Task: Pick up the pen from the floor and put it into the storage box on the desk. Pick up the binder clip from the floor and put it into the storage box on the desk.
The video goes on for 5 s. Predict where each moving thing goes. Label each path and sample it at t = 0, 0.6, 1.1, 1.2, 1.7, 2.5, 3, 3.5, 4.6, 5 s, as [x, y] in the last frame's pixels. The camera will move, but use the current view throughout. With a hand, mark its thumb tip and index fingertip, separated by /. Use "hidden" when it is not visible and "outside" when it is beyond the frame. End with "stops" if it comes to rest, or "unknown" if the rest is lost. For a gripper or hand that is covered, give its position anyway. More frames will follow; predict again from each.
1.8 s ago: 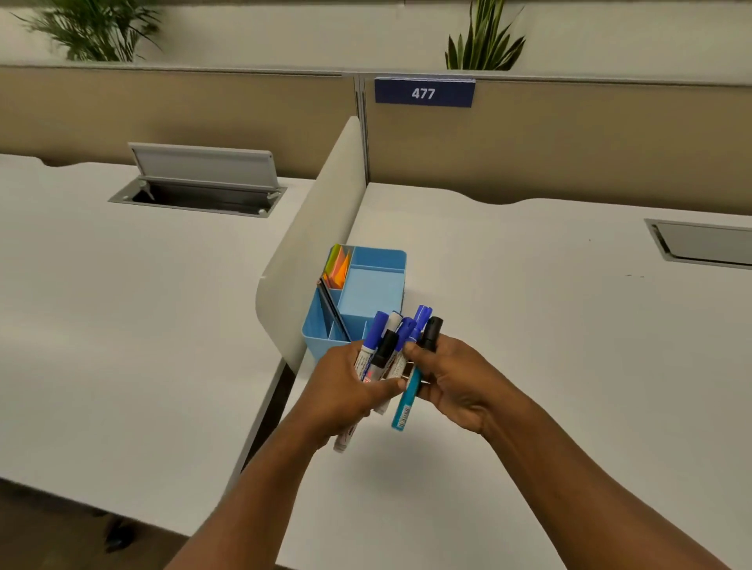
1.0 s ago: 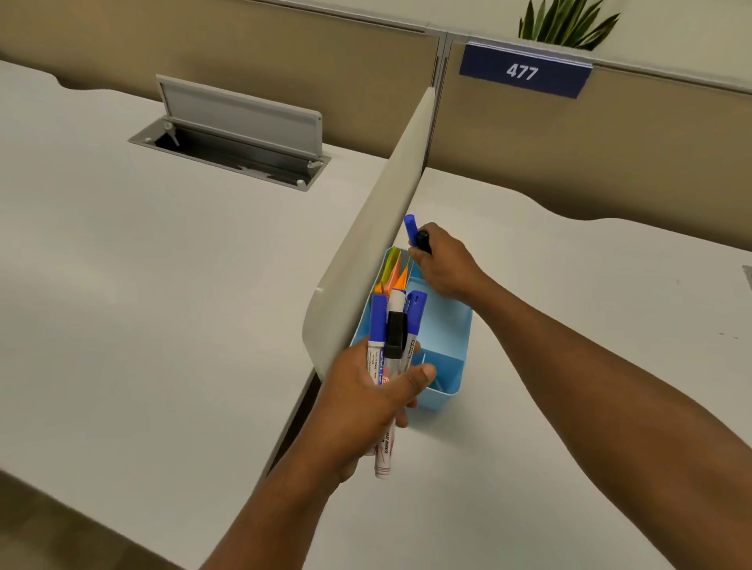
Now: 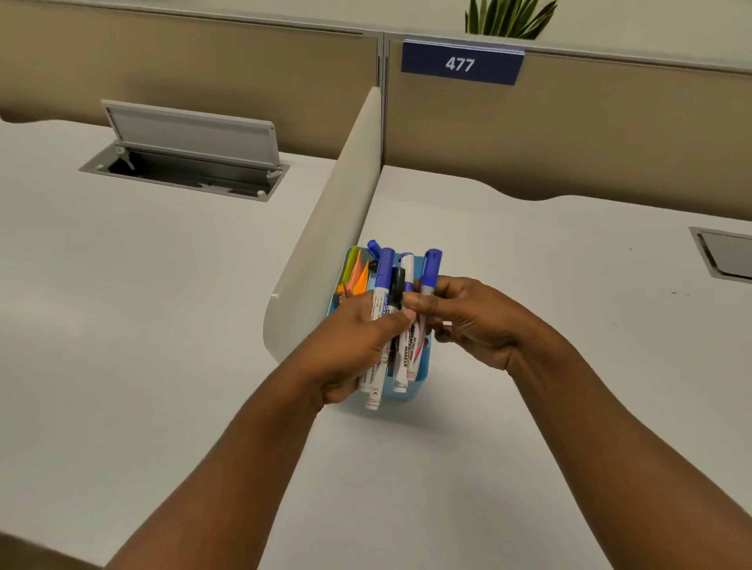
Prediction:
bunch of whiteboard markers: [396, 323] [393, 223] [405, 228] [405, 234] [413, 256] [399, 260] [399, 260] [399, 260] hidden hidden
left hand: [412, 301]/[416, 288] [382, 181]/[381, 196] [419, 205]/[409, 198] [422, 217]/[410, 208] [404, 219]/[407, 214] [439, 268]/[407, 224] [485, 380]/[437, 311] outside/[423, 551] outside outside
right hand: [407, 298]/[394, 297] [431, 221]/[441, 216] [416, 258]/[423, 243] [416, 257]/[424, 247] [415, 269]/[423, 239] [432, 290]/[457, 243] [490, 375]/[522, 315] outside outside outside

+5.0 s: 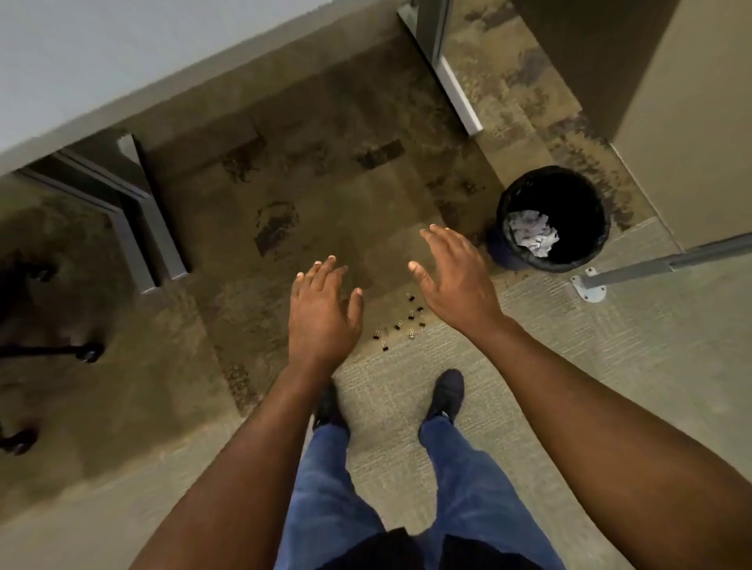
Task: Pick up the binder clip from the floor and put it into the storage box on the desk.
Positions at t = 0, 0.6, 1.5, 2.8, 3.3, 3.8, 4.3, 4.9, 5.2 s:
black binder clip: [397, 326] [397, 326] [397, 326] [397, 326] [397, 326] [397, 326] [395, 329] [387, 311] [383, 311]
left hand: [357, 288]/[340, 264] [354, 340]/[353, 330] [361, 346]/[359, 340] [370, 340]/[374, 341] [383, 331]/[384, 335] [398, 331]/[390, 330] [397, 331]/[391, 330] [387, 310]/[389, 314] [383, 310]/[388, 312]
right hand: [415, 261]/[426, 232] [408, 328]/[410, 321] [404, 336]/[409, 333] [384, 346]/[389, 340] [399, 332]/[400, 333] [416, 322]/[420, 320] [423, 310]/[426, 311] [419, 313]/[418, 318] [407, 316]/[415, 317]

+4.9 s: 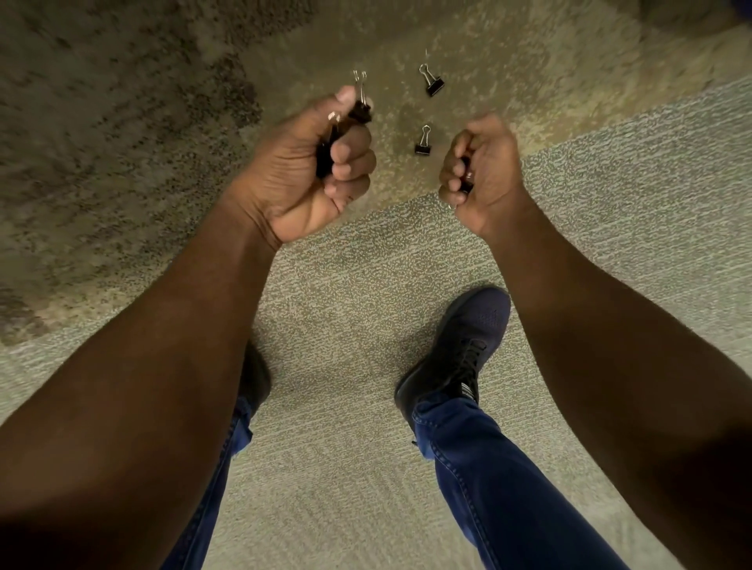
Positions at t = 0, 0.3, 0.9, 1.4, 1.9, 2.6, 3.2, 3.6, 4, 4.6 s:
black binder clip: [431, 81] [431, 81] [431, 81] [431, 83] [451, 117] hidden hidden hidden hidden hidden
black binder clip: [361, 103] [342, 97] hidden hidden hidden hidden hidden hidden hidden hidden
left hand: [361, 101]/[367, 122] [345, 93]/[366, 107] [292, 95]/[307, 145] [308, 138]/[310, 175] [298, 142]/[306, 185] unknown
right hand: [463, 131]/[458, 151] [415, 138]/[436, 144] [440, 121]/[433, 120] [427, 89]/[446, 75] [431, 116]/[436, 122] unknown

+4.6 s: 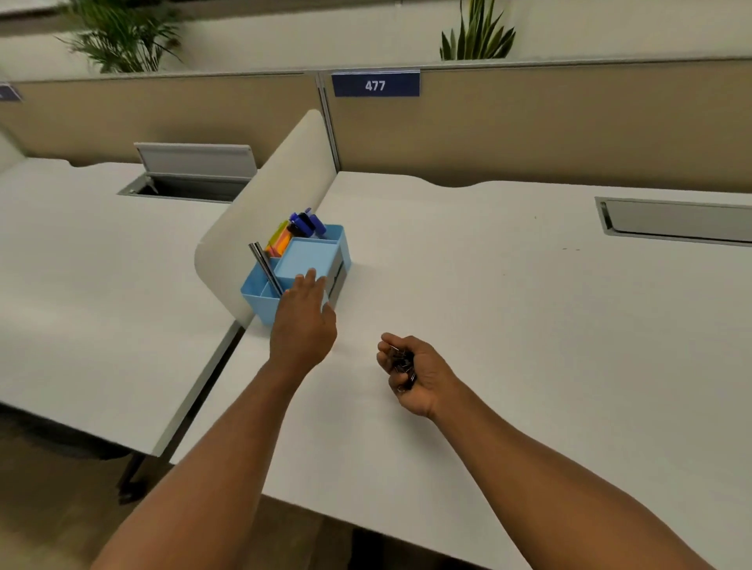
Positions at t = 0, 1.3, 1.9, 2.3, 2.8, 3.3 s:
right hand: [384, 345]/[380, 342] [358, 292]/[346, 292] [371, 259]/[359, 261] [365, 250]/[355, 264] [368, 270]/[356, 282] [346, 264]/[346, 275]

